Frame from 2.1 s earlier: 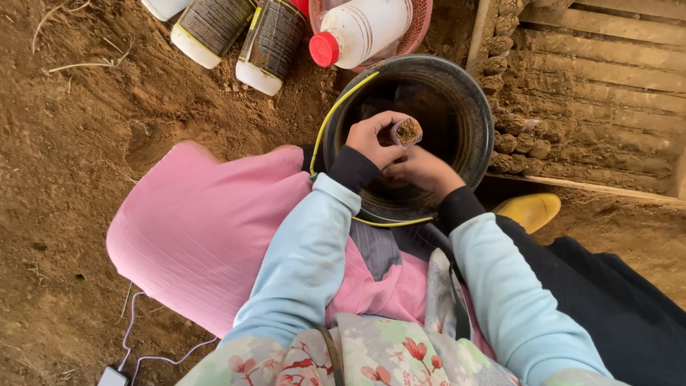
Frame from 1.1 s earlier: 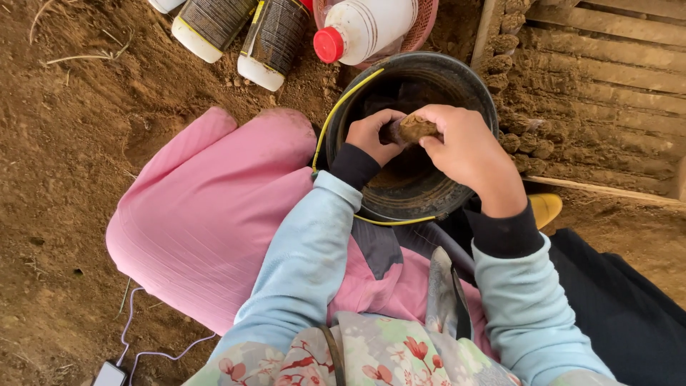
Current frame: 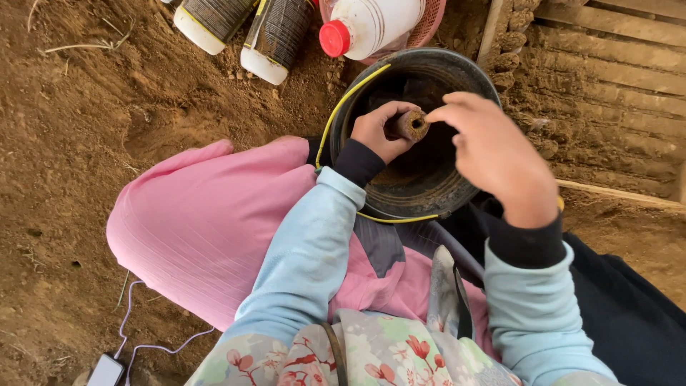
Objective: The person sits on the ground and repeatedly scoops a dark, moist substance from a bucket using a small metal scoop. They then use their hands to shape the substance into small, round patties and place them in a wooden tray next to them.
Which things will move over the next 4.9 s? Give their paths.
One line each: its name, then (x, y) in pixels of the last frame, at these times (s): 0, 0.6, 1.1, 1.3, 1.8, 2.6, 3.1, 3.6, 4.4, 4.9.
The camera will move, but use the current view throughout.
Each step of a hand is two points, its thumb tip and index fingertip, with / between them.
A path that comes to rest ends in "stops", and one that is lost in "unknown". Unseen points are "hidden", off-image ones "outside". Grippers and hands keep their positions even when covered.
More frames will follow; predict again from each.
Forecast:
small soil-filled plastic bag: (411, 125) (409, 121) (406, 120) (407, 120) (401, 120) (402, 118) (404, 123) (398, 111) (401, 114) (400, 117)
left hand: (414, 138)/(416, 108) (415, 134)/(414, 105) (411, 134)/(412, 105) (410, 135)/(411, 106) (406, 134)/(405, 108) (406, 134)/(404, 108) (410, 137)/(405, 108) (405, 123)/(395, 95) (407, 127)/(399, 99) (407, 129)/(399, 104)
right hand: (462, 136)/(428, 117) (380, 176)/(387, 167) (375, 171)/(376, 160) (398, 149)/(400, 143) (425, 124)/(422, 103) (444, 130)/(417, 115) (440, 144)/(413, 127) (425, 132)/(416, 123) (423, 127)/(424, 107) (422, 123)/(406, 92)

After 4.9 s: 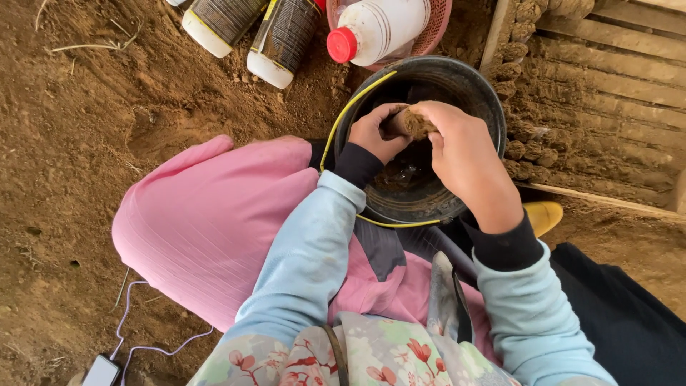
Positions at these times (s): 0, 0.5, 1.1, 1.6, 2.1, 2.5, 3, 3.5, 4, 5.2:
small soil-filled plastic bag: (405, 123) (402, 130) (399, 142) (395, 149) (477, 168) (536, 182) (489, 197) (479, 200) (484, 196) (478, 198)
left hand: (412, 136)/(404, 110) (409, 144)/(405, 117) (417, 154)/(411, 114) (414, 140)/(410, 112) (399, 173)/(405, 133) (389, 172)/(398, 143) (387, 160)/(393, 136) (387, 162)/(394, 138) (389, 164)/(395, 140) (389, 171)/(397, 145)
right hand: (428, 131)/(412, 100) (432, 156)/(404, 105) (423, 163)/(399, 126) (409, 159)/(403, 127) (447, 160)/(436, 151) (545, 196)/(537, 187) (494, 208)/(496, 196) (486, 210)/(481, 186) (495, 204)/(486, 186) (490, 205)/(485, 198)

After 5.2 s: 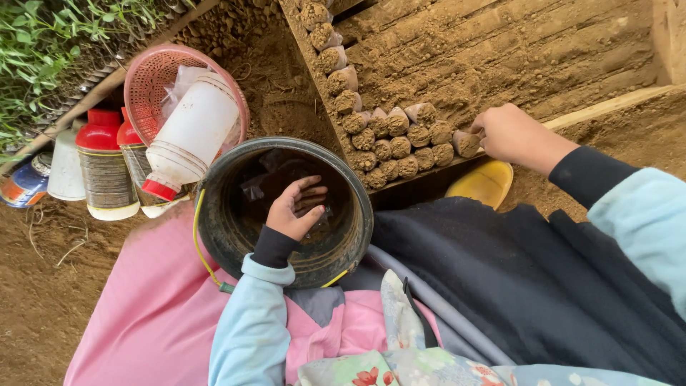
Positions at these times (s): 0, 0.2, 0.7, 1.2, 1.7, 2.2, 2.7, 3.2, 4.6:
small soil-filled plastic bag: (466, 143) (465, 144) (467, 144) (467, 145) (470, 142) (467, 138) (468, 143) (466, 138) (489, 114)
left hand: (323, 208)/(318, 176) (323, 208)/(319, 177) (324, 208)/(319, 176) (324, 208)/(320, 176) (323, 205)/(320, 175) (324, 205)/(320, 175) (325, 205)/(322, 176) (326, 205)/(321, 176) (304, 176)/(296, 154)
right hand: (483, 144)/(477, 135) (479, 143)/(477, 138) (484, 142)/(479, 140) (484, 142)/(487, 144) (484, 148)/(488, 150) (463, 144)/(468, 125) (475, 149)/(466, 131) (481, 144)/(462, 124) (348, 178)/(349, 167)

